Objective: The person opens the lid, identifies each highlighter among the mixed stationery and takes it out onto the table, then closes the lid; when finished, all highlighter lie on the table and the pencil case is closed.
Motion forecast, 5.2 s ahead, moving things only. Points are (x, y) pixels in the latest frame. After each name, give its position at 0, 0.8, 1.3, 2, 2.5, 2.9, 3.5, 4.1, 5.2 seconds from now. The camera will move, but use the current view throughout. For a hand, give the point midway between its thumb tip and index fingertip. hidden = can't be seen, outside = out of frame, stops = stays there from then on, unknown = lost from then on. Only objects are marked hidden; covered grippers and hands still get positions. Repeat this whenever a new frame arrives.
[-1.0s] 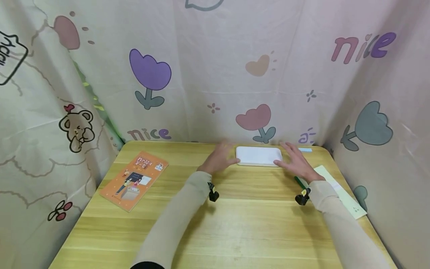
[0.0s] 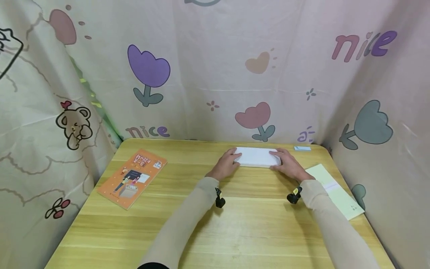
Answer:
white pencil case: (257, 157) (248, 176) (247, 180) (246, 181) (245, 181) (247, 178) (247, 176) (246, 173) (245, 171)
left hand: (237, 159) (225, 178) (226, 185) (235, 185) (234, 180) (231, 165) (221, 152) (225, 179) (226, 178)
right hand: (267, 160) (259, 179) (258, 186) (250, 183) (252, 181) (270, 174) (254, 177) stops

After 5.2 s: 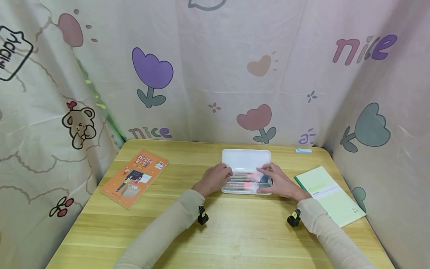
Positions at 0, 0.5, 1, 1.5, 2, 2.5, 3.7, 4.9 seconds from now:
orange highlighter: (242, 174) (215, 168) (198, 168) stops
green highlighter: (243, 179) (243, 179) (243, 179) (243, 179) (243, 179) (243, 179) (240, 175) (197, 175)
left hand: (227, 179) (203, 169) (184, 170) (183, 169) (191, 166) (224, 177) (226, 174) (181, 177)

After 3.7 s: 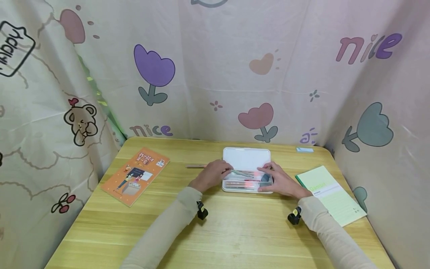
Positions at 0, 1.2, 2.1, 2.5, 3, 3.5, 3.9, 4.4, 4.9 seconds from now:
green highlighter: (241, 173) (199, 174) stops
orange highlighter: (248, 172) (248, 172) (248, 172) (248, 172) (248, 172) (248, 173) (246, 174) (231, 169) (203, 177)
left hand: (227, 172) (182, 175) (184, 174) (207, 171) (233, 177) (233, 177) (231, 178) (217, 172) (187, 180)

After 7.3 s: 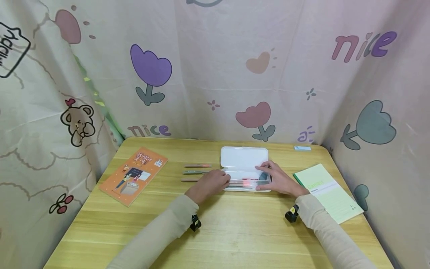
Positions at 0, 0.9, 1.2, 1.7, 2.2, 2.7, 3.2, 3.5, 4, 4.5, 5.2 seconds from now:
orange highlighter: (239, 183) (238, 182) (238, 181) (209, 175) (193, 187) stops
left hand: (223, 185) (225, 185) (226, 185) (195, 178) (177, 189) (179, 191) (177, 190) (183, 186) (218, 185) (224, 190) (220, 184)

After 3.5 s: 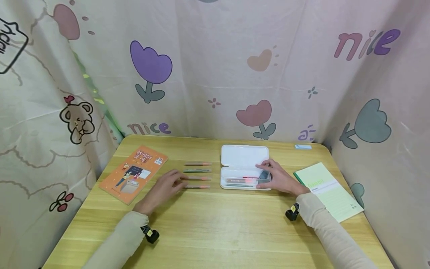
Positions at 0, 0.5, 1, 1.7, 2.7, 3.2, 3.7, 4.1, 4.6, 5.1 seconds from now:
green highlighter: (240, 185) (240, 185) (241, 184) (237, 181) (198, 196) (197, 196) (198, 197) (203, 197) stops
left hand: (183, 184) (219, 183) (225, 189) (220, 182) (180, 197) (179, 198) (180, 197) (192, 187) (223, 183) (226, 184)

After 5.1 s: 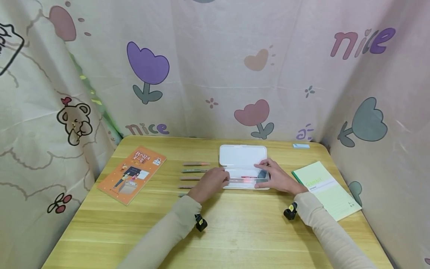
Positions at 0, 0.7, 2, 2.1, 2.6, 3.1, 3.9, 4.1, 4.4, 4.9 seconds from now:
orange highlighter: (238, 180) (236, 179) (193, 205) (193, 205) (193, 206) (198, 207) stops
left hand: (225, 184) (222, 181) (176, 209) (176, 209) (176, 210) (187, 186) (222, 179) (223, 180) (223, 180) (220, 177)
right hand: (251, 177) (251, 177) (251, 177) (251, 177) (251, 177) (251, 177) (251, 177) (252, 171) (264, 152) (268, 152)

